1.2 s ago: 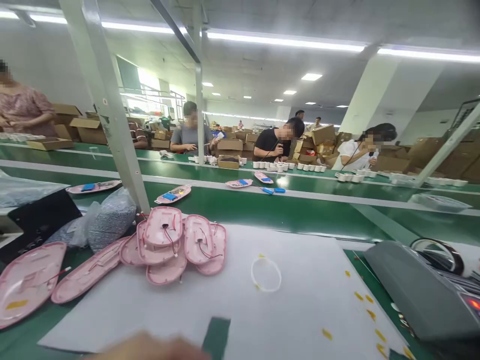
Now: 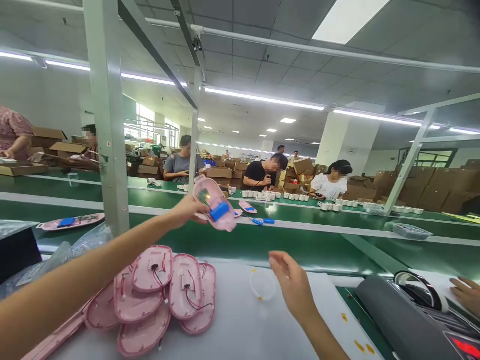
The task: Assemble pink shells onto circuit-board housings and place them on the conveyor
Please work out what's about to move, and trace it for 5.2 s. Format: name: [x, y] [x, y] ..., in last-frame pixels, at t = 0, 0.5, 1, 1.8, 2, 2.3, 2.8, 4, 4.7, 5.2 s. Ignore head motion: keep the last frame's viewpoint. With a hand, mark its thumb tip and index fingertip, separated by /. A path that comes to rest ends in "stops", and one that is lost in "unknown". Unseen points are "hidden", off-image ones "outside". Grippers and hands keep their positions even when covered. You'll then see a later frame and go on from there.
pink housing with circuit board and blue battery: [215, 204] outside outside stops
pink shell with red and black wires: [153, 268] [153, 268] [162, 249] [319, 355] [317, 353] [313, 343] [285, 332] [278, 325] stops
left hand: [213, 209]/[212, 204] [168, 322]/[188, 309] [150, 259]/[159, 259] outside outside outside [270, 338]/[272, 346] [281, 326]/[267, 304] unknown
right hand: [271, 256]/[268, 254] [295, 347]/[285, 343] [297, 307]/[290, 308] [323, 327]/[323, 339] [318, 323]/[318, 334] [313, 315]/[314, 324] [295, 309]/[293, 311] [285, 301]/[287, 293] outside outside

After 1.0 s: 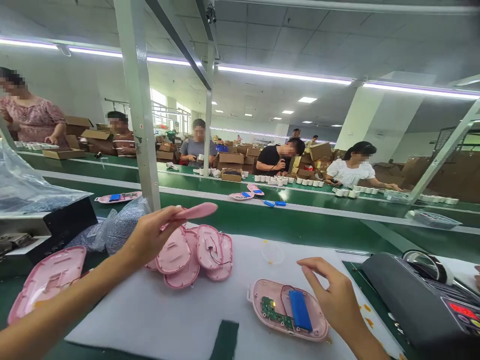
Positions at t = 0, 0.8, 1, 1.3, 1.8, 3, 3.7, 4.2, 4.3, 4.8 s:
pink shell with red and black wires: [191, 213] [318, 299] [316, 298] [313, 292] [290, 282] [284, 278] [284, 278] [284, 277] [293, 281] [279, 280]
left hand: [184, 217]/[189, 219] [271, 315]/[282, 321] [276, 314]/[289, 318] [285, 315]/[285, 318] [277, 284]/[279, 290] [287, 276]/[276, 264] unknown
right hand: [301, 263]/[295, 265] [323, 280]/[322, 289] [319, 278]/[318, 286] [315, 272]/[315, 280] [300, 266]/[298, 268] [291, 261]/[294, 255] outside outside [460, 334]/[463, 347] [270, 268]/[273, 277]

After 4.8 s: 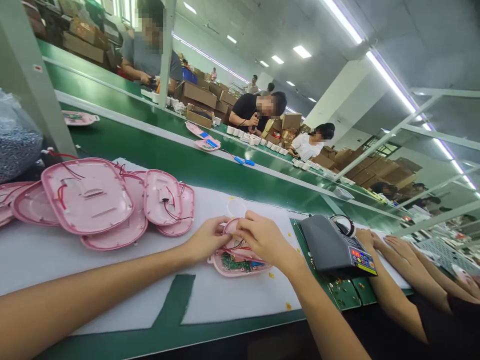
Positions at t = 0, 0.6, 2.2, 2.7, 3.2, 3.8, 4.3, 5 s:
pink shell with red and black wires: [244, 240] [245, 238] hidden hidden [231, 232] [245, 230] [245, 225] [241, 224]
right hand: [237, 229]/[238, 236] [238, 228]/[242, 238] [374, 254]/[370, 257] [380, 275]/[364, 281] [366, 275]/[364, 282] [240, 238]/[237, 249] [231, 236]/[233, 246] [233, 232]/[242, 240]

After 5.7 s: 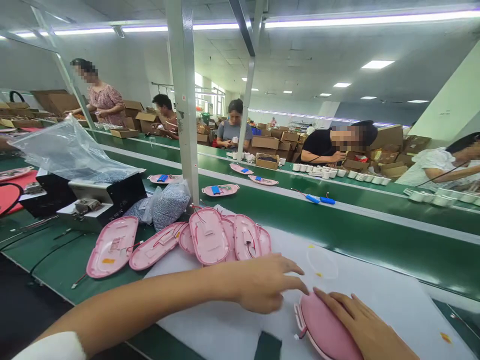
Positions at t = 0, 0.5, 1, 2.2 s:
pink housing with circuit board and blue battery: [327, 333] [301, 216] [311, 213] [311, 213]
pink shell with red and black wires: [329, 324] [301, 212] [309, 206] [309, 206]
pink housing with circuit board and blue battery: [221, 190] [221, 190] [220, 181] [311, 306]
pink shell with red and black wires: [209, 236] [209, 236] [210, 239] [258, 263]
left hand: [282, 302]/[308, 295] [193, 204]/[193, 218] [198, 217]/[207, 208] [253, 214]/[244, 213]
right hand: outside/[313, 300] [284, 207]/[293, 200] [226, 171]/[227, 174] [333, 300]/[320, 261]

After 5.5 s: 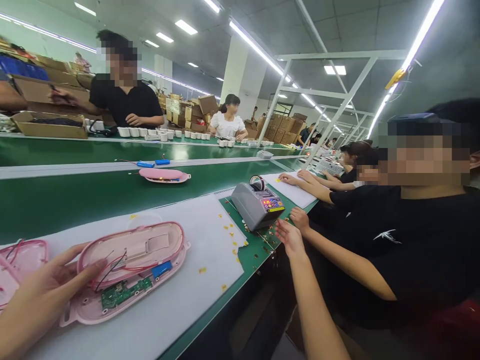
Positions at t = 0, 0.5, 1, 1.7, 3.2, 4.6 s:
pink shell with red and black wires: hidden [138, 255] [136, 255] [159, 249] [117, 262] [147, 237]
right hand: [276, 220]/[277, 221] [269, 211]/[269, 221] [273, 218]/[277, 228] [100, 261]/[107, 266] [273, 222]/[274, 224] [90, 279]/[111, 280]

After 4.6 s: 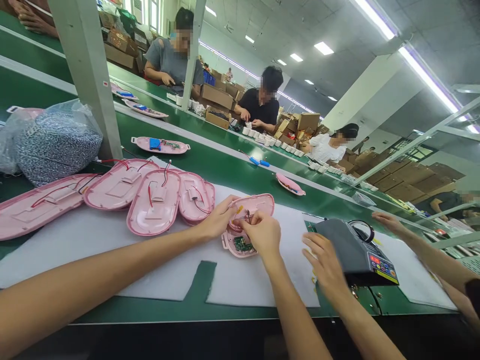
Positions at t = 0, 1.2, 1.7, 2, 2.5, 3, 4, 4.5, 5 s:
pink shell with red and black wires: [250, 212] outside outside outside hidden hidden hidden hidden hidden
pink housing with circuit board and blue battery: [160, 145] [160, 145] [207, 187] [236, 213] [272, 244] [254, 242] stops
pink shell with red and black wires: [154, 202] [154, 202] [154, 202] [154, 202] [152, 203] [159, 181] [280, 234] [284, 227] [267, 225]
left hand: [240, 207]/[245, 207] [210, 201]/[221, 203] unknown
right hand: [240, 220]/[250, 230] [282, 280]/[277, 289] unknown

